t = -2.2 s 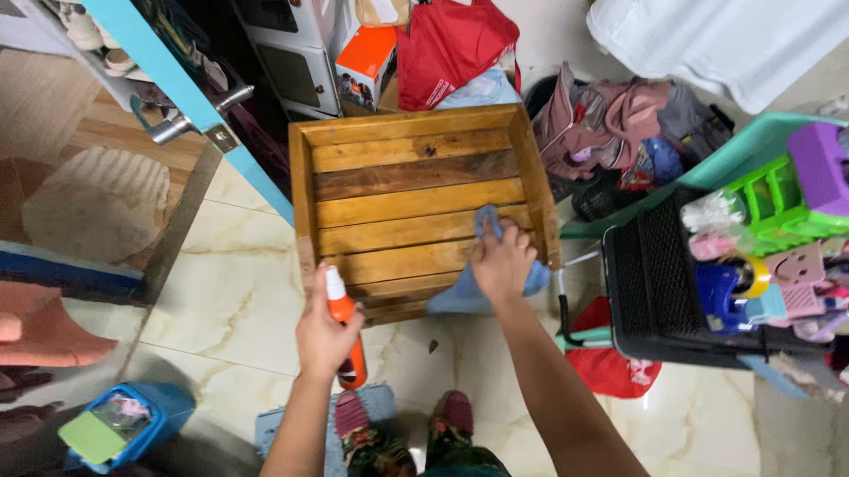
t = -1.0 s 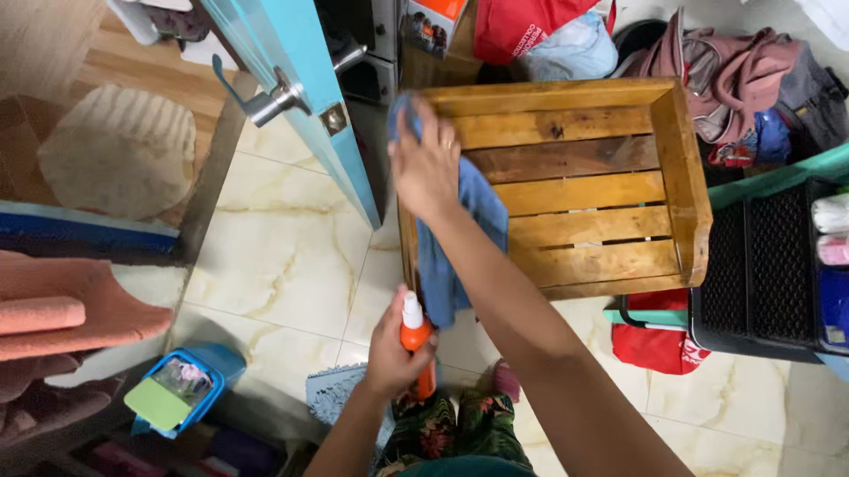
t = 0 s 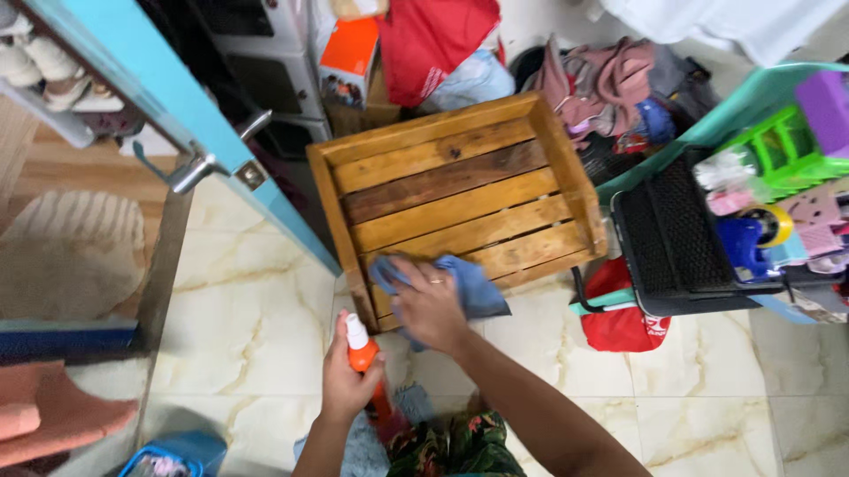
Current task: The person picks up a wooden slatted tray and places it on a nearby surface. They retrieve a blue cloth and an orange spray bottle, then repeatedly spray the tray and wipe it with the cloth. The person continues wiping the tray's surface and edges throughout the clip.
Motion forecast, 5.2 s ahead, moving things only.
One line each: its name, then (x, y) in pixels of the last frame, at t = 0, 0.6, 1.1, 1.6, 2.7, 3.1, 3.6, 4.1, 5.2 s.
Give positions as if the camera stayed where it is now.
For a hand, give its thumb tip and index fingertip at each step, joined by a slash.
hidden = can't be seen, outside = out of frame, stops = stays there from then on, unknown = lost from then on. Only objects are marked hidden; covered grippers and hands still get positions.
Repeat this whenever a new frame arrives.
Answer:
blue cloth: (458, 285) (455, 294) (586, 245) (510, 278) (504, 312) (502, 310) (593, 401) (621, 378) (556, 357)
orange spray bottle: (365, 360) (382, 366) (408, 367) (445, 375) (503, 387) (495, 394) (534, 390) (583, 365) (538, 334)
small white bottle with red cap: hidden hidden hidden hidden hidden (521, 280) (617, 376) (621, 358) (542, 332)
left hand: (381, 354)/(344, 311) (398, 351)/(360, 306) (426, 356)/(391, 310) (457, 363)/(415, 318) (512, 375)/(482, 337) (507, 385)/(482, 341) (549, 391)/(540, 342) (593, 368)/(573, 326) (545, 332)/(515, 309)
right hand: (404, 298)/(404, 292) (393, 298)/(389, 267) (542, 239)/(560, 209) (498, 284)/(490, 263) (509, 282)/(520, 263) (517, 284)/(515, 276) (614, 383)/(626, 364) (633, 365)/(642, 350) (551, 338)/(558, 327)

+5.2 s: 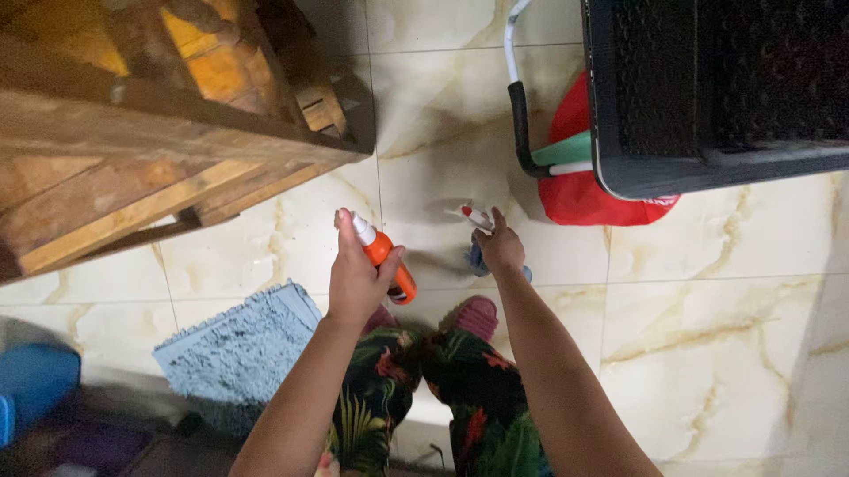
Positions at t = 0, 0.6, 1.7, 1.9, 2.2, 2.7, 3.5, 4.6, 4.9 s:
blue cloth: (483, 260) (469, 339) (260, 326) (264, 306) (254, 307) outside outside (97, 136) (70, 236)
orange spray bottle: (383, 257) (337, 395) (81, 312) (93, 303) (56, 297) outside outside outside outside
small white bottle with red cap: (478, 217) (482, 197) stops
left hand: (399, 252)/(339, 212) (361, 363)/(255, 287) (77, 217)/outside (77, 214)/outside (43, 217)/outside outside outside outside outside
right hand: (476, 232)/(495, 211) (503, 338)/(518, 312) (297, 297)/(303, 252) (299, 282)/(300, 238) (283, 272)/(281, 221) outside outside (144, 111)/(46, 1) outside

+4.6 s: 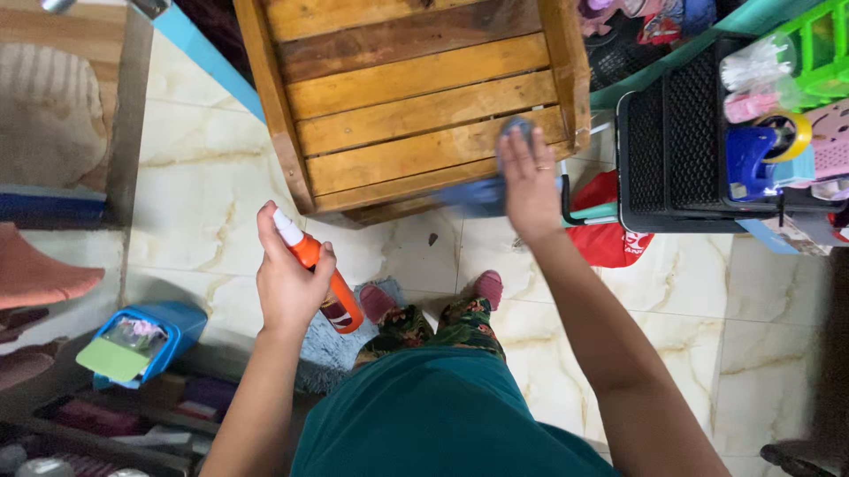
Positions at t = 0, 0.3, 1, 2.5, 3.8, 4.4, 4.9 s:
blue cloth: (488, 183) (457, 220) (491, 183) (489, 147) (499, 158) (397, 188) (365, 190)
orange spray bottle: (316, 269) (320, 241) (372, 251) (407, 149) (304, 225) (248, 286) (254, 269)
left hand: (326, 248)/(264, 205) (342, 237)/(265, 193) (398, 254)/(373, 225) (430, 144)/(398, 114) (328, 211)/(257, 188) (279, 269)/(202, 255) (282, 257)/(214, 235)
right hand: (517, 178)/(508, 140) (392, 191)/(376, 163) (484, 85)/(494, 46) (491, 38)/outside (504, 79)/(495, 44) (325, 169)/(302, 141) (331, 208)/(295, 194)

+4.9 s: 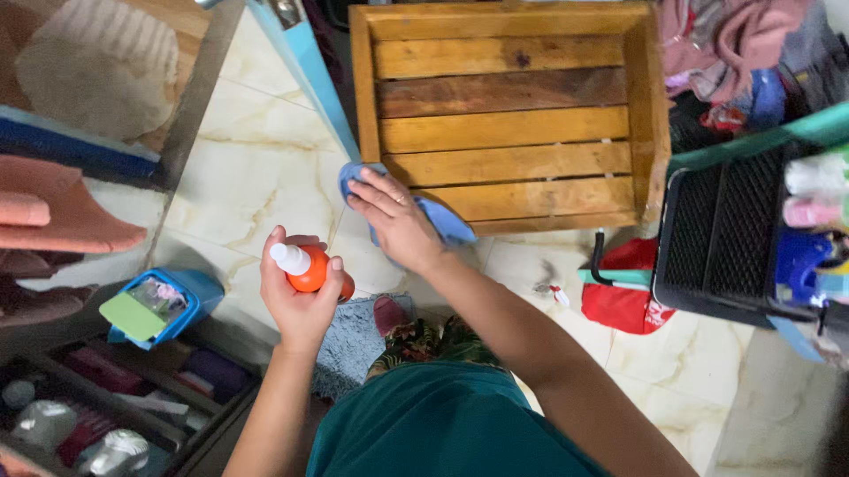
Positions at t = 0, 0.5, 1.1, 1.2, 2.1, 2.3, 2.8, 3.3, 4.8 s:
wooden slatted tray rack: (504, 122) (504, 122) (504, 122) (500, 135) (589, 114) (591, 119) (546, 108) (547, 62) (546, 28)
blue cloth: (422, 212) (532, 275) (595, 244) (601, 238) (656, 260) (644, 269) (545, 273) (499, 235) (467, 87)
orange spray bottle: (310, 269) (436, 262) (627, 256) (634, 250) (655, 267) (634, 267) (540, 252) (489, 175) (457, 76)
left hand: (337, 262)/(282, 230) (466, 270)/(453, 235) (645, 261)/(640, 202) (652, 258)/(645, 200) (680, 270)/(665, 205) (656, 272)/(651, 215) (569, 246)/(550, 204) (514, 182)/(507, 144) (477, 73)/(458, 31)
right hand: (385, 222)/(356, 203) (597, 250)/(594, 230) (602, 171)/(571, 180) (604, 164)/(566, 180) (658, 177)/(614, 183) (651, 181)/(607, 184) (578, 169)/(537, 162) (559, 142)/(522, 136) (492, 26)/(491, 21)

